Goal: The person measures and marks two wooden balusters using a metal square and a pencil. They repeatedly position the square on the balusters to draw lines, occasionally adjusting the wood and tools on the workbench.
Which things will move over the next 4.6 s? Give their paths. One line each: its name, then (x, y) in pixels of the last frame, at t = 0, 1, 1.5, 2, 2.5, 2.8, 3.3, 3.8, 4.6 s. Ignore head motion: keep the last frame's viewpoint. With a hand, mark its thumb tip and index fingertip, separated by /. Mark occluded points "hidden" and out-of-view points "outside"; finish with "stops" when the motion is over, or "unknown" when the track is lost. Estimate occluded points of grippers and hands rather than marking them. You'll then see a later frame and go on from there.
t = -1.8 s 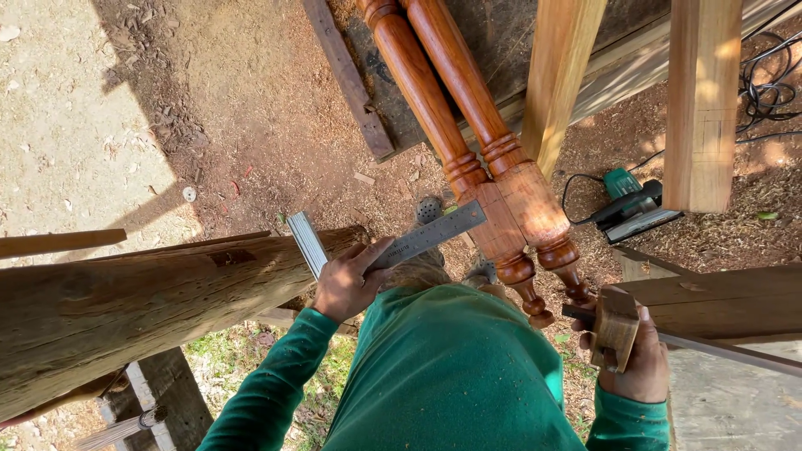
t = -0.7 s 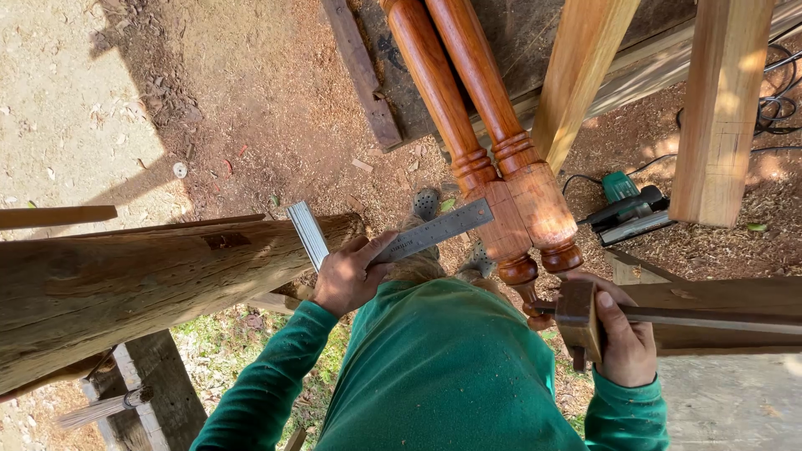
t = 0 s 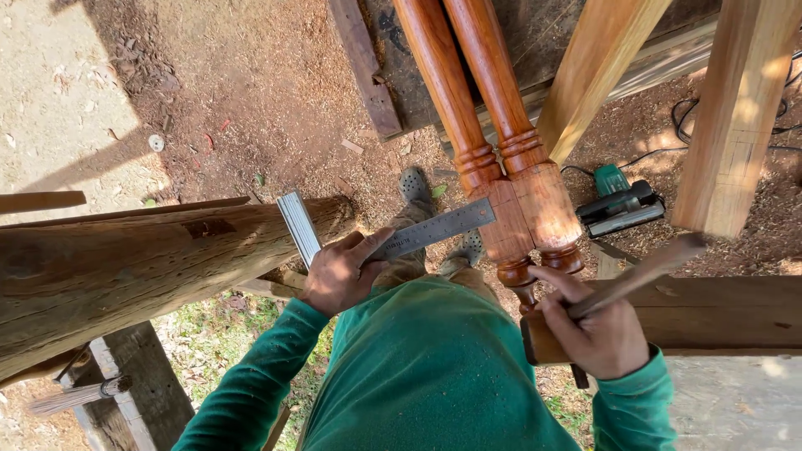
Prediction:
metal try square: (406, 242) (406, 231) (404, 232) (401, 236) (362, 186) (312, 140) (326, 7) outside (630, 298)
wooden marking gauge: (570, 316) (492, 261) (490, 263) (482, 263) (481, 219) (425, 39) outside outside outside
left hand: (382, 262)/(390, 227) (383, 252)/(387, 218) (382, 255)/(387, 219) (380, 257)/(385, 220) (356, 233)/(349, 197) (315, 190)/(303, 157) (327, 46)/(319, 24) (461, 50)/(476, 29) outside
right hand: (548, 304)/(537, 269) (517, 282)/(504, 223) (516, 283)/(510, 223) (503, 277)/(492, 219) (475, 186)/(466, 181) outside outside outside (638, 311)/(599, 285)

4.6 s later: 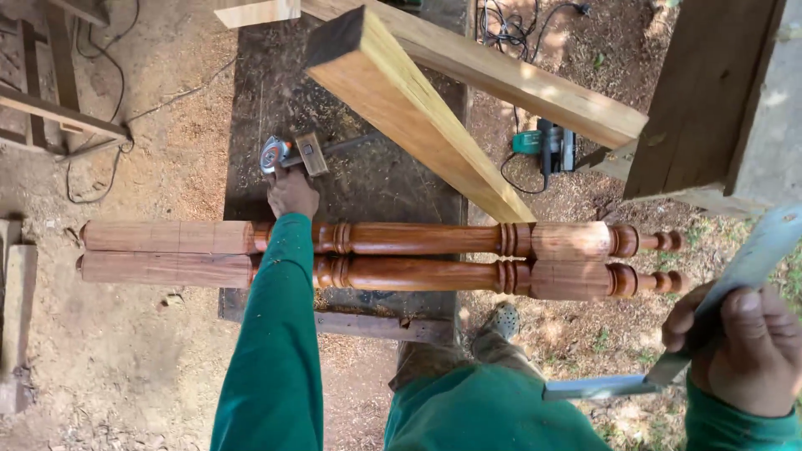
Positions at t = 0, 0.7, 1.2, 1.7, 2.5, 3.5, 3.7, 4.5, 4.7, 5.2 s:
metal try square: (729, 291) (612, 353) (644, 327) (529, 231) (381, 254) (406, 270) (464, 254) (613, 364) (594, 359) (596, 359)
silver pencil with black end: (336, 214) (388, 246) (624, 301) (511, 317) (381, 329) (415, 361) (491, 328) (597, 296) (604, 302) (606, 298)
left hand: (303, 191)/(296, 185) (399, 260)/(396, 255) (678, 309)/(648, 284) (549, 287)/(529, 275) (382, 301)/(359, 316) (429, 314)/(413, 306) (487, 299)/(481, 294) (609, 303)/(615, 290) (608, 309)/(630, 294) (606, 305)/(636, 291)
right hand: (746, 294)/(705, 303) (625, 361)/(610, 364) (662, 343)/(645, 332) (581, 223)/(548, 133) (459, 191)/(461, 123) (463, 178)/(480, 111) (548, 186)/(552, 138) (628, 383)/(611, 373) (607, 378)/(589, 379) (604, 376)/(588, 374)

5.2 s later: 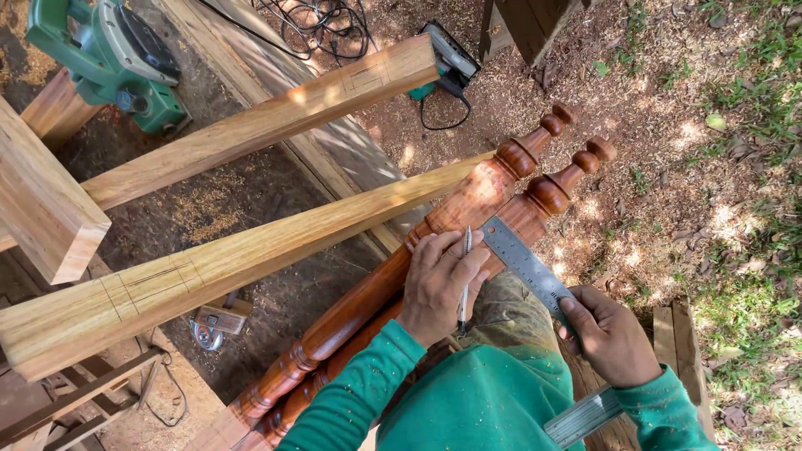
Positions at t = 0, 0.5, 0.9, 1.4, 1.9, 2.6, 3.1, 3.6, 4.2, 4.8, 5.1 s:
metal try square: (551, 292) (548, 292) (550, 292) (552, 296) (550, 295) (549, 294) (549, 295) (552, 298) (561, 315) stops
silver pencil with black end: (465, 279) (462, 277) (459, 234) (510, 213) (509, 215) (506, 214) (509, 212) (466, 217) (475, 286) (475, 286) (470, 294)
left hand: (486, 271)/(486, 249) (484, 274)/(483, 249) (488, 234)/(485, 230) (514, 227)/(515, 225) (509, 231)/(512, 226) (506, 229)/(511, 225) (509, 227)/(512, 223) (505, 215)/(517, 203) (489, 289)/(505, 268) (487, 290)/(505, 271) (481, 294)/(494, 276)
right hand: (567, 306)/(555, 312) (565, 304)/(552, 306) (565, 304)/(553, 308) (567, 306)/(555, 312) (564, 307)/(553, 314) (563, 306)/(551, 314) (563, 306)/(552, 316) (565, 311)/(556, 321) (579, 330)/(568, 338) (580, 329)/(566, 331) (580, 328)/(567, 331)

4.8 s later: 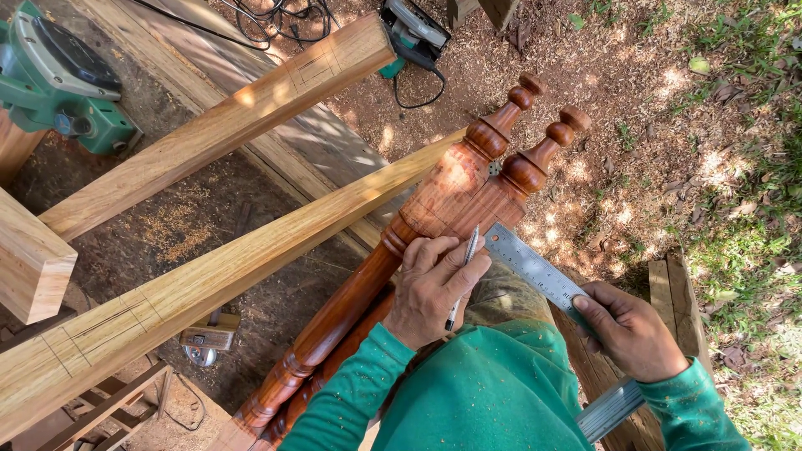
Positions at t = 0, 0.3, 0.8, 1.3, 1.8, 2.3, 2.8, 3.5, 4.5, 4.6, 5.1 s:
metal try square: (560, 291) (561, 290) (563, 288) (566, 285) (569, 287) (569, 285) (576, 288) stops
silver pencil with black end: (462, 277) (458, 285) (315, 362) (281, 393) (283, 393) (282, 393) (289, 388) stops
left hand: (476, 279)/(490, 258) (471, 284)/(480, 265) (349, 356)/(327, 345) (314, 381)/(280, 372) (313, 380)/(278, 370) (312, 381)/(278, 371) (318, 378)/(287, 368) stops
right hand: (581, 306)/(568, 309) (581, 305)/(570, 310) (585, 302)/(574, 307) (585, 296)/(574, 302) (587, 296)/(576, 300) (589, 295)/(576, 301) (601, 303)/(590, 310) stops

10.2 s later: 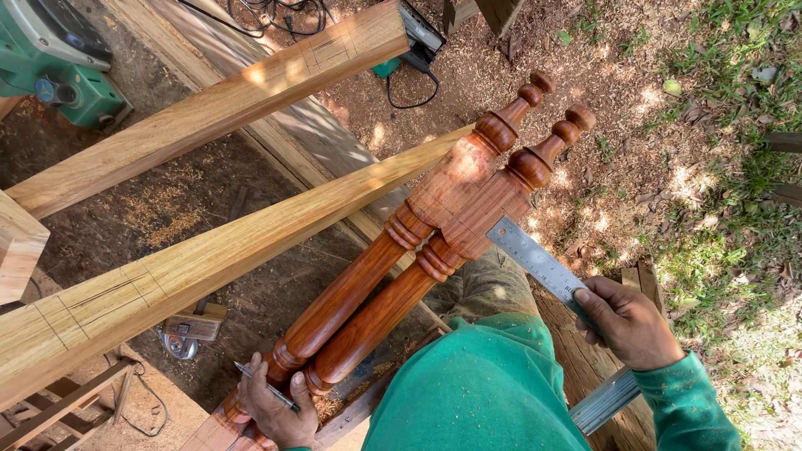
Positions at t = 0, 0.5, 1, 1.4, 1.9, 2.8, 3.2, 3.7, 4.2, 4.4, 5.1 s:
metal try square: (560, 282) (561, 282) (561, 282) (561, 282) (560, 282) (567, 285) (626, 255) (632, 276) (658, 193) (652, 169) (789, 57)
silver pencil with black end: (267, 386) (267, 385) (267, 387) (267, 387) (267, 388) (273, 388) (282, 385) (295, 388) (317, 387) (335, 393) (373, 398)
left hand: (296, 374)/(266, 363) (296, 373)/(266, 363) (297, 374)/(266, 363) (298, 375)/(267, 364) (298, 376)/(267, 365) (303, 376)/(272, 367) (310, 374)/(279, 366) (322, 368)/(285, 370) (336, 366)/(307, 368) (344, 377)/(328, 365) (401, 377)/(373, 368)
right hand: (582, 297)/(570, 305) (582, 296)/(571, 308) (581, 297)/(572, 309) (581, 296)/(572, 307) (581, 296)/(572, 308) (587, 295)/(578, 306) (628, 275)/(621, 283) (627, 291)/(643, 291) (641, 209)/(651, 205) (651, 174)/(654, 206) (794, 54)/(768, 75)

